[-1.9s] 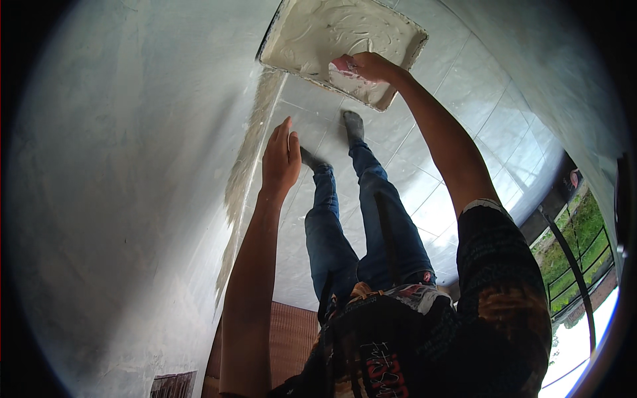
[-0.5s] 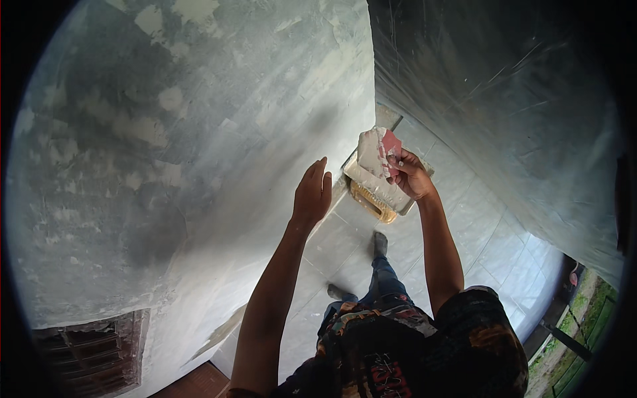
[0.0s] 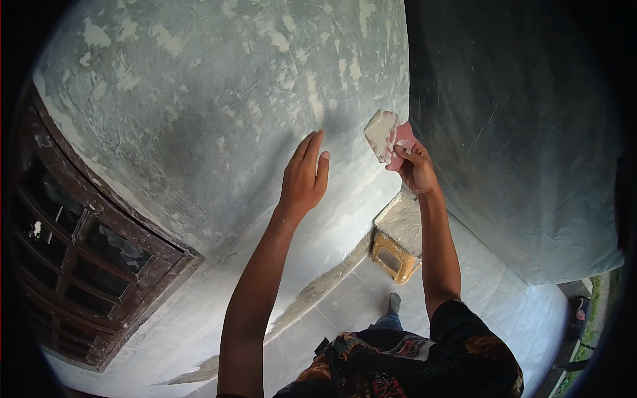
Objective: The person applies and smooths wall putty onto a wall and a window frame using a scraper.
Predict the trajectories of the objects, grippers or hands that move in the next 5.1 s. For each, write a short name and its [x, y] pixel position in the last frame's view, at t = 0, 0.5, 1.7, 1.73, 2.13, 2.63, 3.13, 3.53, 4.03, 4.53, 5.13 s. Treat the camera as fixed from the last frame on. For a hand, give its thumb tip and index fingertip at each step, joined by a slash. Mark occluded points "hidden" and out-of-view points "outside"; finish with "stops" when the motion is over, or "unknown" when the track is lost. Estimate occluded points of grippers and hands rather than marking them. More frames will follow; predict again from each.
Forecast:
pink plastic putty scraper: [390, 138] [257, 62] [75, 56] [71, 58] [79, 41] [71, 61] [67, 52] [63, 77] hidden hidden hidden
left hand: [325, 155]/[320, 133] [149, 119]/[139, 86] [74, 103]/[54, 92] [75, 106]/[54, 95] [83, 99]/[59, 89] [81, 104]/[57, 95] [79, 105]/[55, 96] [78, 110]/[55, 101] [76, 111]/[56, 100] [76, 107]/[55, 96] [58, 112]/[44, 97]
right hand: [398, 147]/[391, 137] [265, 76]/[259, 67] [87, 43]/[83, 42] [87, 52]/[82, 50] [99, 36]/[96, 32] [91, 55]/[87, 51] [86, 48]/[84, 47] [83, 70]/[78, 66] [71, 50]/[69, 49] unknown

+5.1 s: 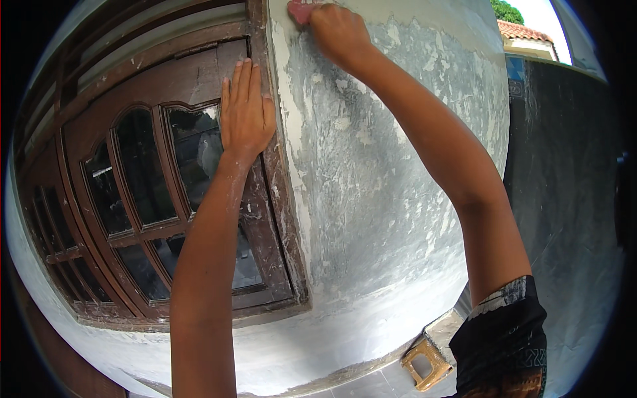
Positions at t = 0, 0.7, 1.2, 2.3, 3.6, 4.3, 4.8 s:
pink plastic putty scraper: [302, 11] [290, 47] [303, 25] [316, 25] [305, 10] [255, 48] [264, 32]
right hand: [319, 25]/[319, 23] [320, 61]/[313, 52] [330, 46]/[325, 34] [334, 46]/[328, 35] [321, 30]/[310, 17] [290, 62]/[282, 50] [296, 53]/[284, 40]

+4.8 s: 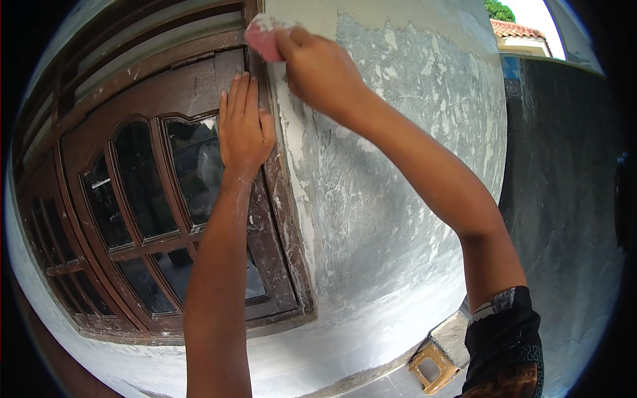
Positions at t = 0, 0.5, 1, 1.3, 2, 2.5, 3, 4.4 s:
pink plastic putty scraper: [266, 39] [299, 12] [326, 11] [296, 69] [318, 19] [316, 36] [290, 59] [258, 69]
right hand: [299, 61]/[286, 47] [321, 37]/[312, 25] [344, 35]/[335, 22] [324, 89]/[313, 76] [334, 42]/[329, 30] [332, 57]/[324, 45] [318, 68]/[312, 58] [290, 73]/[280, 62]

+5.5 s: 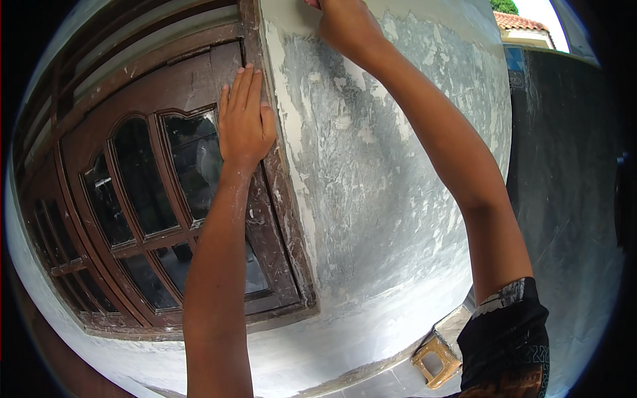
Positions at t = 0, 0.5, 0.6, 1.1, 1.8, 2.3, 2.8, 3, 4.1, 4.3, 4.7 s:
pink plastic putty scraper: [313, 3] outside [295, 28] [280, 49] [285, 3] outside [301, 14] [307, 20] [274, 25] [237, 106] [426, 160]
right hand: [325, 18]/[317, 8] [327, 16]/[317, 7] [318, 48]/[311, 39] [306, 62]/[294, 50] [300, 23]/[290, 13] [303, 13]/[291, 5] outside [323, 37]/[316, 30] [295, 46]/[287, 35] [278, 122]/[266, 114] [436, 164]/[426, 172]

